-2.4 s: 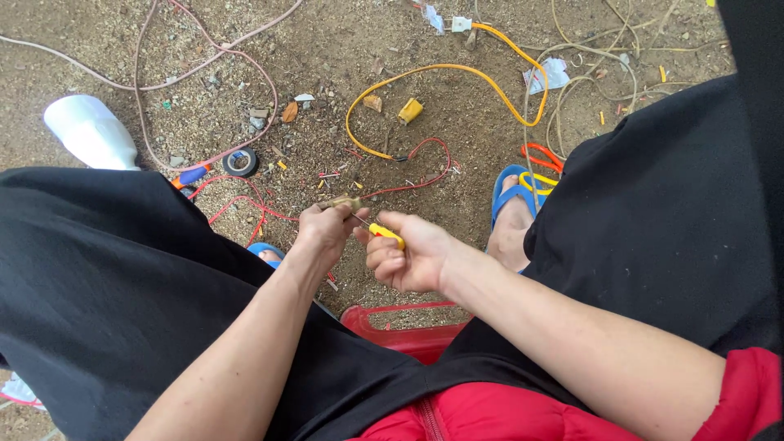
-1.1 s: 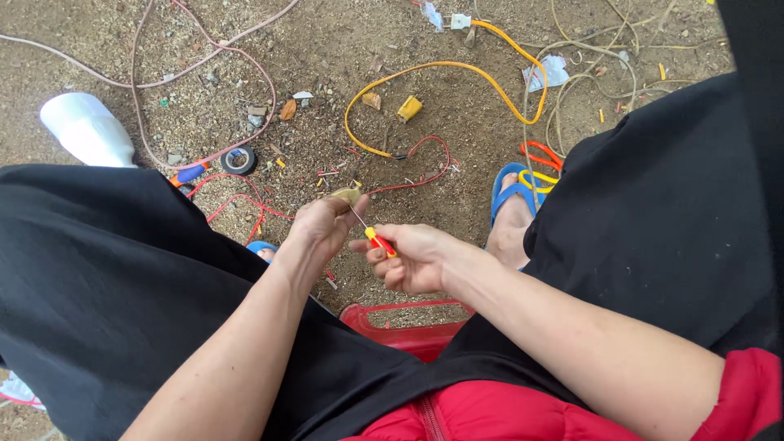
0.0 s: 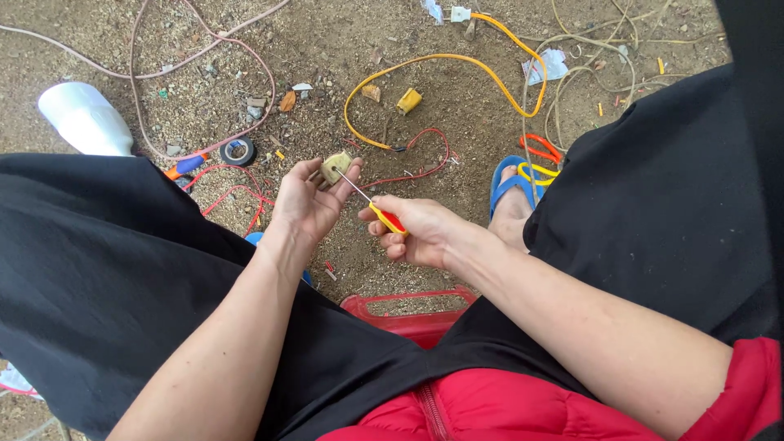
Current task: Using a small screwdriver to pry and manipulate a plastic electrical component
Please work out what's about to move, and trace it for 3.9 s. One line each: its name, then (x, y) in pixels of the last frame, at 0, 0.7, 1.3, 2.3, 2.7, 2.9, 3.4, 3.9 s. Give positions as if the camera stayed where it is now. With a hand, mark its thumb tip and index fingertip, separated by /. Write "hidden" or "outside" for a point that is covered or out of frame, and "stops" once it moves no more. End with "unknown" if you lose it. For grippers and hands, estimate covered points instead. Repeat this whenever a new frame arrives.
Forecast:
yellow and red screwdriver: (377, 211) (360, 208) (379, 195) (374, 195) (379, 200) (380, 208) (378, 206) (383, 222)
beige plastic electrical plug: (336, 168) (327, 161) (328, 155) (339, 158) (338, 163) (341, 172) (332, 177) (346, 195)
left hand: (319, 160)/(335, 162) (312, 153)/(329, 155) (310, 146)/(322, 150) (327, 151)/(330, 151) (328, 157)/(332, 158) (330, 160)/(333, 164) (319, 161)/(351, 167) (338, 168)/(350, 205)
right hand: (373, 201)/(364, 215) (363, 217)/(363, 224) (377, 205)/(374, 210) (376, 194)/(364, 213) (379, 193)/(365, 210) (378, 200)/(368, 218) (376, 203)/(368, 215) (377, 217)/(374, 231)

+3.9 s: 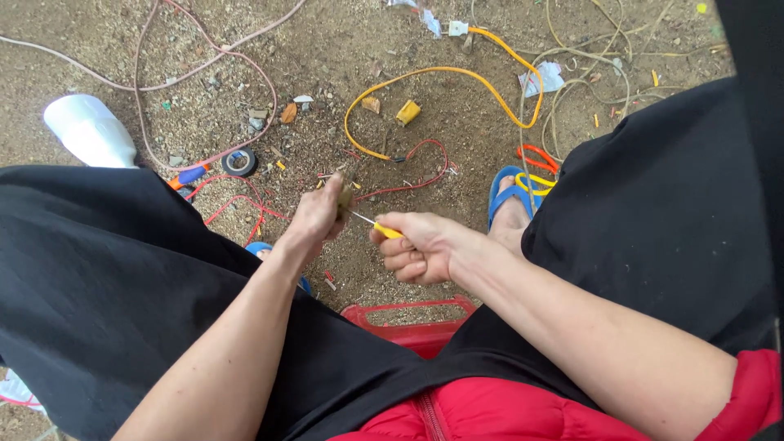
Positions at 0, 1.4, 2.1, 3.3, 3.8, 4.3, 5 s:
yellow and red screwdriver: (380, 228) (369, 234) (376, 253) (375, 238) (370, 227) (380, 247) (376, 229)
beige plastic electrical plug: (344, 202) (333, 205) (351, 228) (342, 207) (330, 192) (342, 221) (338, 198)
left hand: (337, 175)/(349, 211) (337, 192)/(345, 224) (352, 210)/(348, 239) (337, 191)/(350, 217) (324, 182)/(344, 198) (333, 205)/(347, 230) (326, 183)/(345, 209)
right hand: (375, 223)/(372, 237) (363, 230)/(349, 245) (381, 261)/(390, 271) (368, 233)/(370, 241) (363, 219)/(368, 232) (375, 243)/(384, 267) (366, 217)/(367, 231)

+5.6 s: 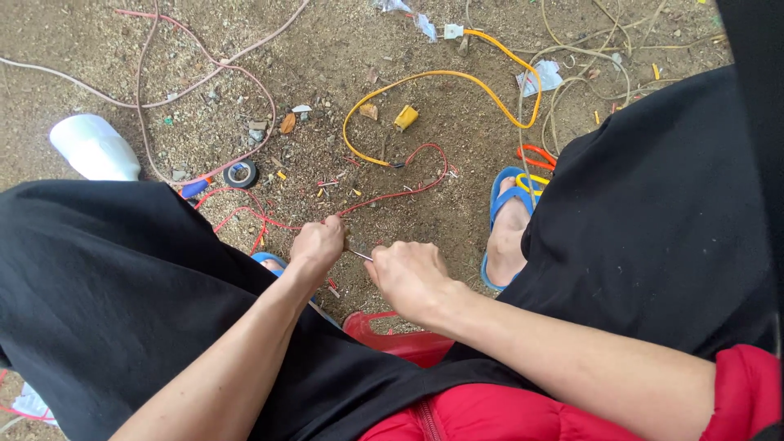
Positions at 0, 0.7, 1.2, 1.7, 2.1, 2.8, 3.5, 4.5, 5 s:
yellow and red screwdriver: (368, 258) (369, 251) (373, 252) (365, 260) (365, 246) (371, 242) (372, 249) (373, 253) (369, 240)
beige plastic electrical plug: (344, 238) (339, 216) (339, 221) (338, 222) (337, 223) (329, 200) (329, 205) (331, 215) (333, 216)
left hand: (338, 221)/(338, 247) (329, 205)/(346, 230) (329, 188)/(343, 236) (341, 219)/(344, 250) (325, 182)/(345, 233) (349, 190)/(344, 211) (352, 202)/(346, 219) (349, 219)/(342, 236) (356, 214)/(342, 232)
right hand: (369, 261)/(386, 270) (364, 249)/(359, 264) (362, 243)/(361, 257) (367, 263)/(384, 270) (368, 242)/(381, 262) (367, 231)/(361, 247) (361, 251)/(367, 279) (373, 255)/(383, 268) (372, 246)/(378, 268)

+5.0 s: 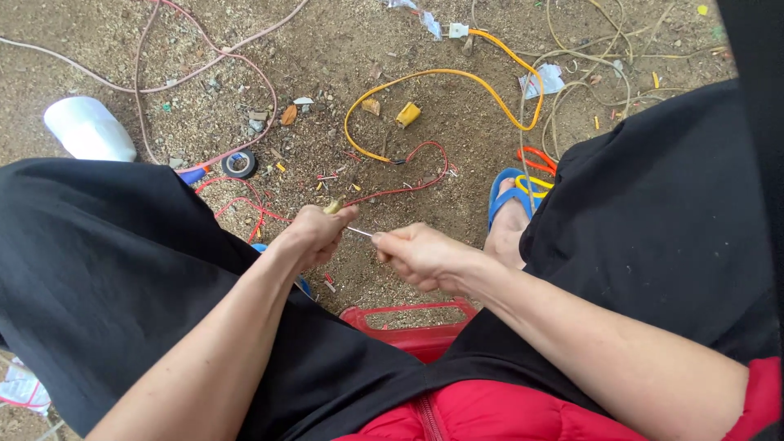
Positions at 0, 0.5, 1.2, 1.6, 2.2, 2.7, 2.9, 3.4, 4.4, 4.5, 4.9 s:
yellow and red screwdriver: (370, 235) (375, 235) (376, 253) (376, 235) (374, 252) (379, 246) (378, 246) (372, 234) (378, 239) (377, 238) (369, 247)
beige plastic electrical plug: (333, 209) (323, 197) (336, 221) (327, 200) (332, 219) (329, 197) (333, 211) (323, 195) (337, 201) (337, 199) (346, 224)
left hand: (357, 209)/(342, 226) (346, 193)/(339, 210) (351, 235)/(342, 241) (345, 201)/(341, 218) (343, 229)/(342, 239) (353, 197)/(347, 212) (351, 220)/(341, 231) (348, 196)/(339, 214) (356, 208)/(349, 221) (359, 202)/(354, 215) (361, 236)/(353, 246)
right hand: (373, 242)/(379, 264) (363, 235)/(371, 260) (374, 257)/(390, 264) (382, 220)/(370, 238) (374, 256)/(385, 261) (368, 236)/(366, 253) (370, 253)/(380, 274) (374, 223)/(346, 242) (374, 218)/(363, 241) (372, 231)/(358, 244) (374, 244)/(379, 258)

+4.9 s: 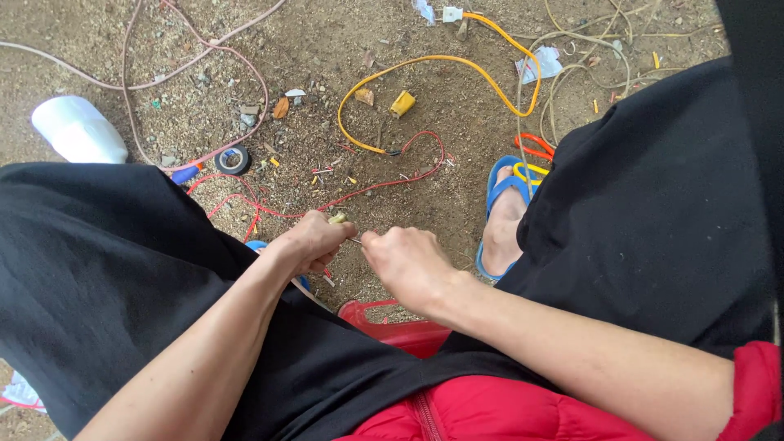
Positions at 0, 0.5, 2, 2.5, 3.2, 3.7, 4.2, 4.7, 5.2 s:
yellow and red screwdriver: (360, 243) (372, 208) (375, 206) (384, 247) (376, 236) (372, 250) (387, 229) (384, 241) (376, 237)
beige plastic electrical plug: (338, 219) (325, 186) (327, 194) hidden hidden hidden (337, 207) stops
left hand: (354, 231)/(346, 241) (333, 160)/(337, 189) (328, 178)/(333, 210) (341, 196)/(345, 232) (339, 187)/(347, 219) (349, 215)/(352, 248) (341, 188)/(341, 211) (345, 181)/(346, 208) (338, 178)/(344, 205)
right hand: (365, 240)/(371, 253) (361, 189)/(354, 215) (384, 184)/(354, 210) (382, 257)/(401, 259) (373, 231)/(369, 244) (380, 258)/(396, 270) (384, 219)/(382, 230) (374, 233)/(379, 253) (366, 226)/(363, 242)

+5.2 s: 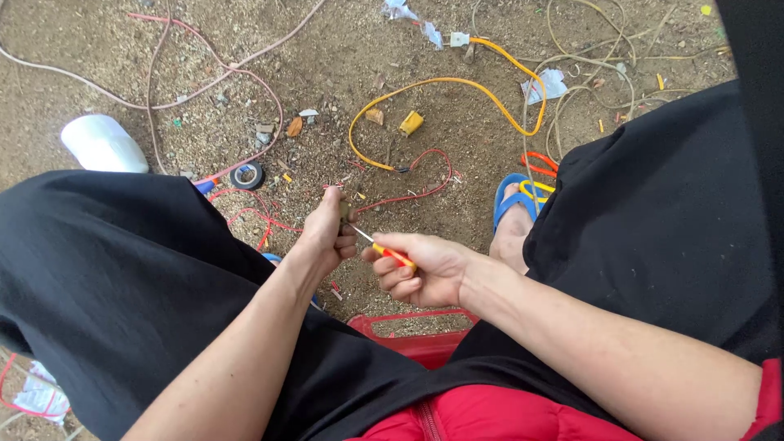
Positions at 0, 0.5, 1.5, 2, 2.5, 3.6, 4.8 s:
yellow and red screwdriver: (381, 250) (371, 261) (422, 193) (417, 194) (390, 184) (361, 218) (366, 256)
beige plastic electrical plug: (344, 216) (362, 212) (400, 205) (402, 202) (308, 178) (322, 189) (342, 231)
left hand: (346, 193)/(351, 218) (354, 227)/(347, 257) (403, 172)/(416, 192) (400, 178)/(411, 201) (291, 161)/(324, 174) (314, 178)/(341, 187) (349, 221)/(346, 251)
right hand: (372, 238)/(369, 255) (378, 260)/(389, 268) (395, 210)/(408, 195) (398, 212)/(406, 202) (389, 188)/(369, 191) (361, 212)/(348, 228) (374, 253)/(380, 258)

